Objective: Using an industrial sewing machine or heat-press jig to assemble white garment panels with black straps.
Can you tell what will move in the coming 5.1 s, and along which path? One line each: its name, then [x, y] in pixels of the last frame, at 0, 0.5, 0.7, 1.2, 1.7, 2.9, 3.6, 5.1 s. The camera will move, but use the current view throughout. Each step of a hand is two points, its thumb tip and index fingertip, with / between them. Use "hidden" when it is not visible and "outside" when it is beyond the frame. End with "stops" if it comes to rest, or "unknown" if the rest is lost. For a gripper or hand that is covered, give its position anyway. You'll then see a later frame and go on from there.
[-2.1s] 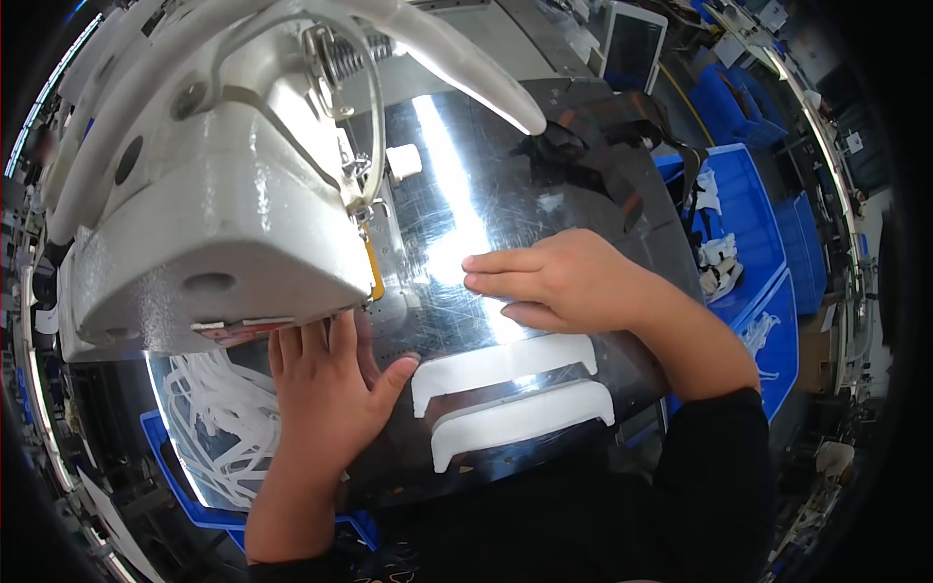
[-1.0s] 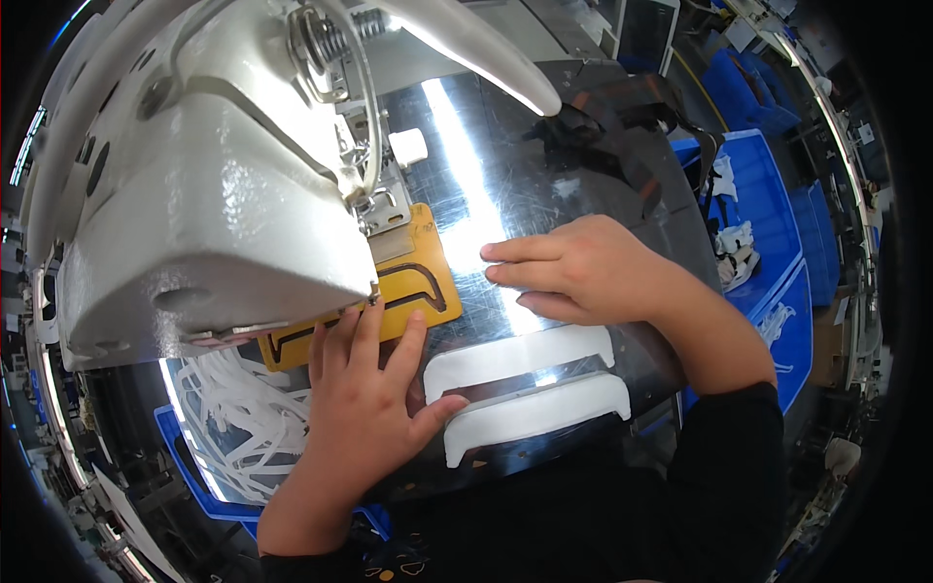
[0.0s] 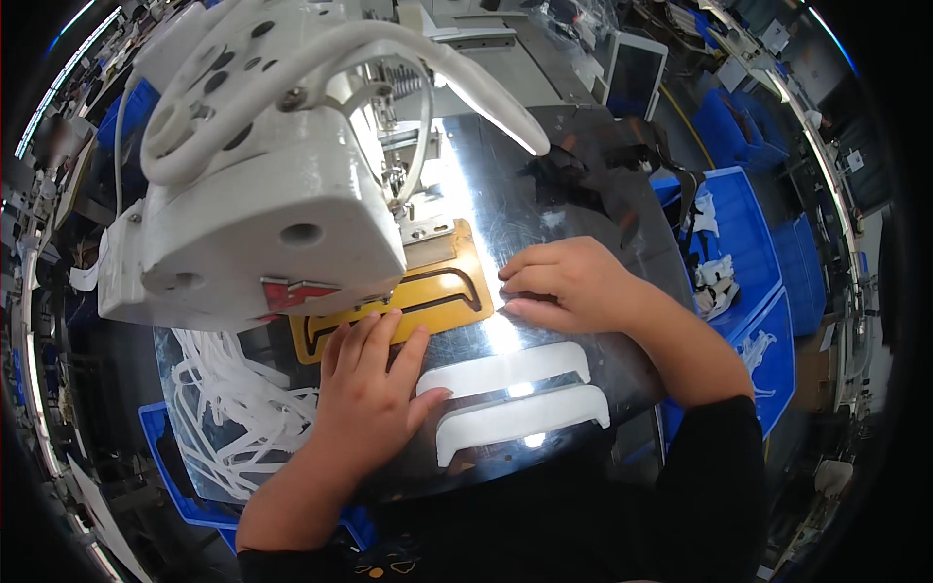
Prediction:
yellow hinged sewing jig: [394, 297] [476, 286] [472, 284] [481, 256] stops
black fabric panel with reddish stripes: hidden hidden hidden [474, 278] [480, 275] [139, 448] hidden hidden
white notched narrow strip: hidden hidden hidden hidden hidden [211, 435] [185, 466] [478, 272]
left hand: [439, 392]/[417, 332] [440, 398]/[413, 337] [441, 394]/[409, 338] [440, 388]/[401, 338] [431, 382]/[398, 333] [144, 501]/[147, 501] [138, 457]/[144, 453] [425, 375]/[409, 321]
right hand: [513, 310]/[522, 296] [501, 280]/[511, 255] [510, 278]/[504, 266] [545, 294]/[557, 285] [526, 275]/[533, 244] [555, 305]/[548, 284] [541, 324]/[534, 305] [558, 267]/[583, 269]

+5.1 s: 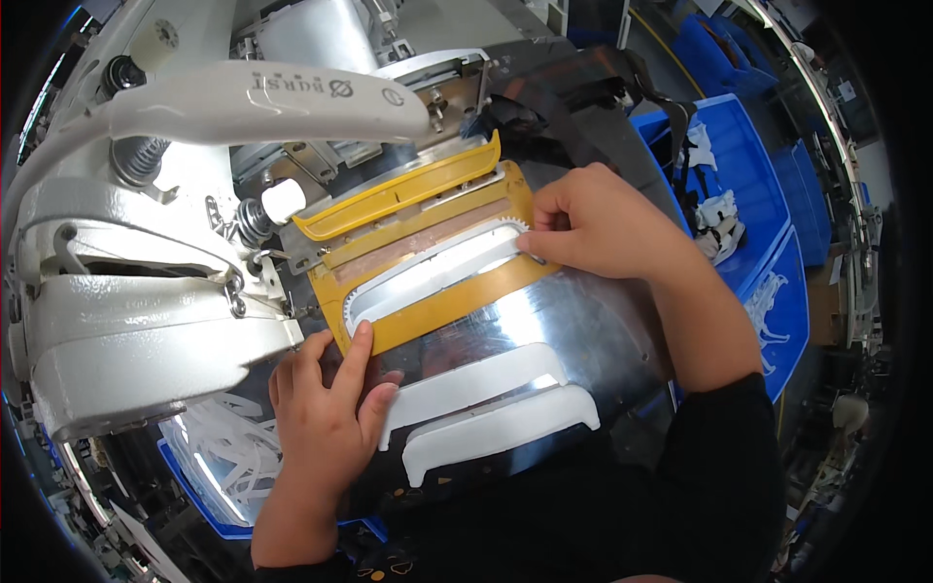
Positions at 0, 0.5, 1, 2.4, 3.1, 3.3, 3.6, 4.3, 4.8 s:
white curved fabric panel: [474, 382] [474, 382] [474, 382] [456, 390] [473, 366] [602, 328] [531, 279] [410, 283] [408, 282]
left hand: [389, 388]/[361, 333] [384, 387]/[350, 333] [391, 386]/[357, 333] [423, 401]/[395, 400] [439, 412]/[408, 403] [429, 399]/[407, 387] [429, 398]/[405, 383] [417, 391]/[371, 325] [413, 390]/[367, 328]
right hand: [524, 247]/[557, 243] [513, 250]/[563, 243] [493, 299]/[483, 275] [448, 414]/[439, 380] [482, 406]/[476, 382] [625, 334]/[610, 303] [513, 270]/[496, 256] [394, 290]/[406, 266] [392, 292]/[404, 267]

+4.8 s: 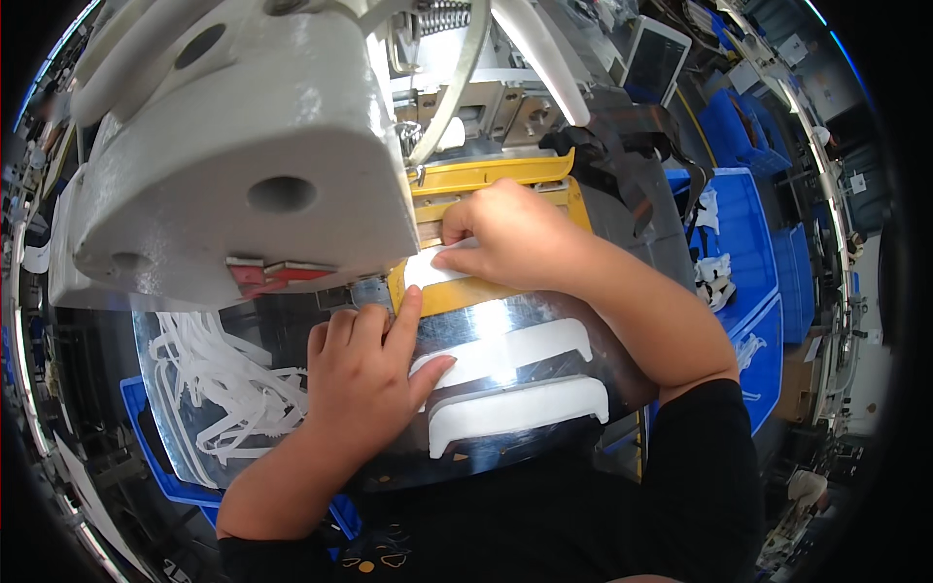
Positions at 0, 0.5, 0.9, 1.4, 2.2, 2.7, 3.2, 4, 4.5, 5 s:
white curved fabric panel: [455, 262] [481, 256] [476, 259] [481, 259] [490, 255] [490, 255] hidden hidden hidden hidden
black fabric panel with reddish stripes: hidden hidden hidden hidden hidden [462, 267] [470, 263] [484, 255] stops
left hand: [440, 365]/[414, 294] [435, 366]/[404, 298] [431, 372]/[396, 299] [424, 380]/[389, 302] [424, 372]/[388, 299] [428, 365]/[395, 306] [441, 375]/[417, 302] [425, 366]/[399, 306] [412, 357]/[383, 309] [416, 361]/[377, 312]
right hand: [443, 266]/[456, 247] [533, 248]/[553, 240] [537, 242]/[562, 241] [569, 264]/[586, 255] [620, 166]/[623, 138] [478, 258]/[472, 245] [476, 250]/[479, 241] [536, 243]/[563, 236] [561, 253]/[587, 249] [607, 284]/[589, 277]

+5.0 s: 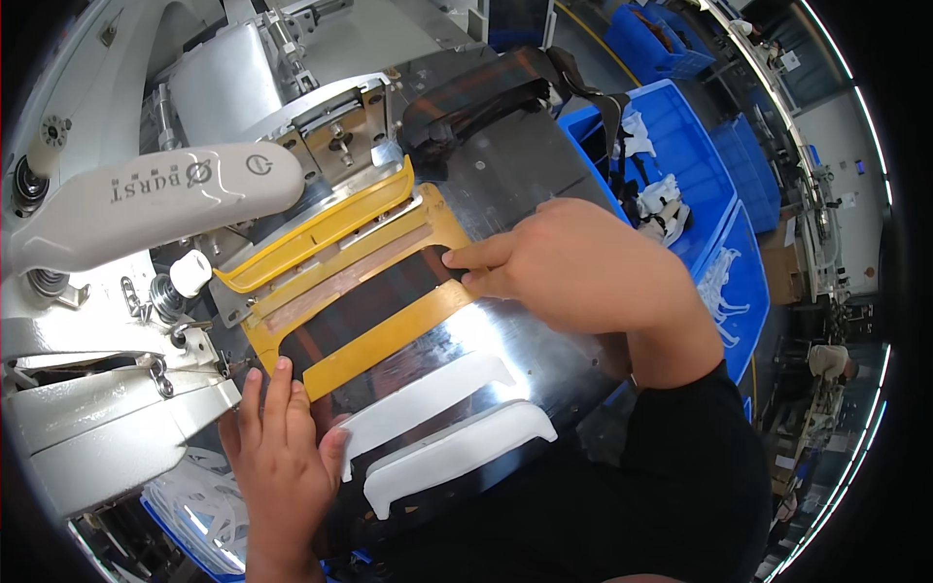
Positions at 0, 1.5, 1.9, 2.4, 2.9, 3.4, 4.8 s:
yellow hinged sewing jig: [350, 284] [301, 344] [303, 344] [310, 340] [338, 325] [339, 280] [329, 292]
left hand: [340, 427]/[291, 391] [351, 432]/[301, 383] [357, 434]/[304, 383] [374, 446]/[306, 386] [380, 453]/[318, 399] [374, 444]/[315, 390] [342, 427]/[275, 374]
right hand: [515, 286]/[494, 283] [477, 241]/[465, 244] [472, 261]/[463, 259] [437, 362]/[403, 348] [447, 338]/[441, 321] [444, 297]/[439, 276] [438, 303]/[427, 285]

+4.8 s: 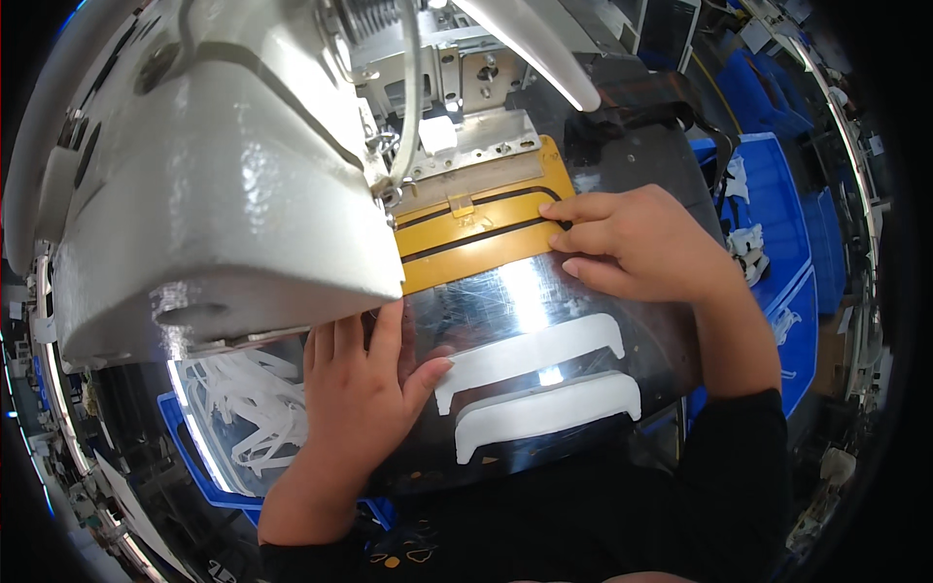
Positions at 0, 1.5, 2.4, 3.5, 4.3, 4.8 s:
yellow hinged sewing jig: [469, 230] [402, 250] [384, 238] [368, 297] [397, 287] [401, 288]
left hand: [441, 364]/[391, 294] [435, 360]/[375, 284] [404, 345]/[368, 274] [437, 392]/[398, 318] [463, 385]/[445, 316] [445, 377]/[441, 317]
right hand: [574, 264]/[564, 247] [543, 299]/[503, 271] [542, 301]/[502, 272] [539, 298]/[501, 270] [541, 333]/[563, 283] [531, 296]/[554, 266]

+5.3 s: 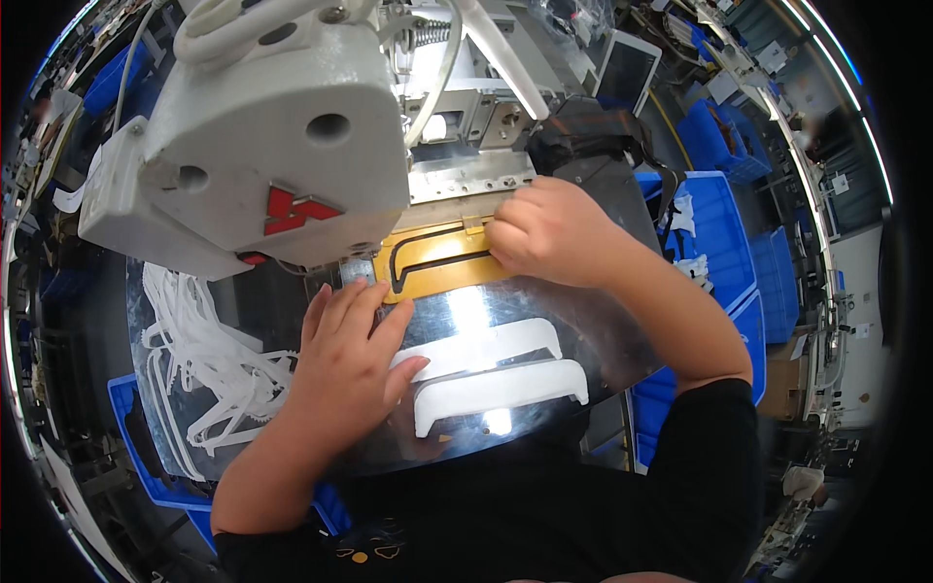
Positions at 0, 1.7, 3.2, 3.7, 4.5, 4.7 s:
yellow hinged sewing jig: [455, 257] [466, 229] stops
black fabric panel with reddish stripes: hidden [457, 245] [134, 359] [149, 449] hidden hidden
white notched narrow strip: [165, 420] [165, 420] [165, 420] [177, 394] [452, 398] [456, 280]
left hand: [412, 361]/[403, 309] [413, 352]/[397, 300] [112, 439]/[111, 422] [186, 457]/[210, 466] [410, 492]/[386, 482] [383, 340]/[367, 345]
right hand: [506, 249]/[511, 236] [494, 246]/[494, 208] [540, 268]/[532, 257] [526, 278]/[519, 268] [578, 340]/[494, 261] [539, 287]/[530, 274]

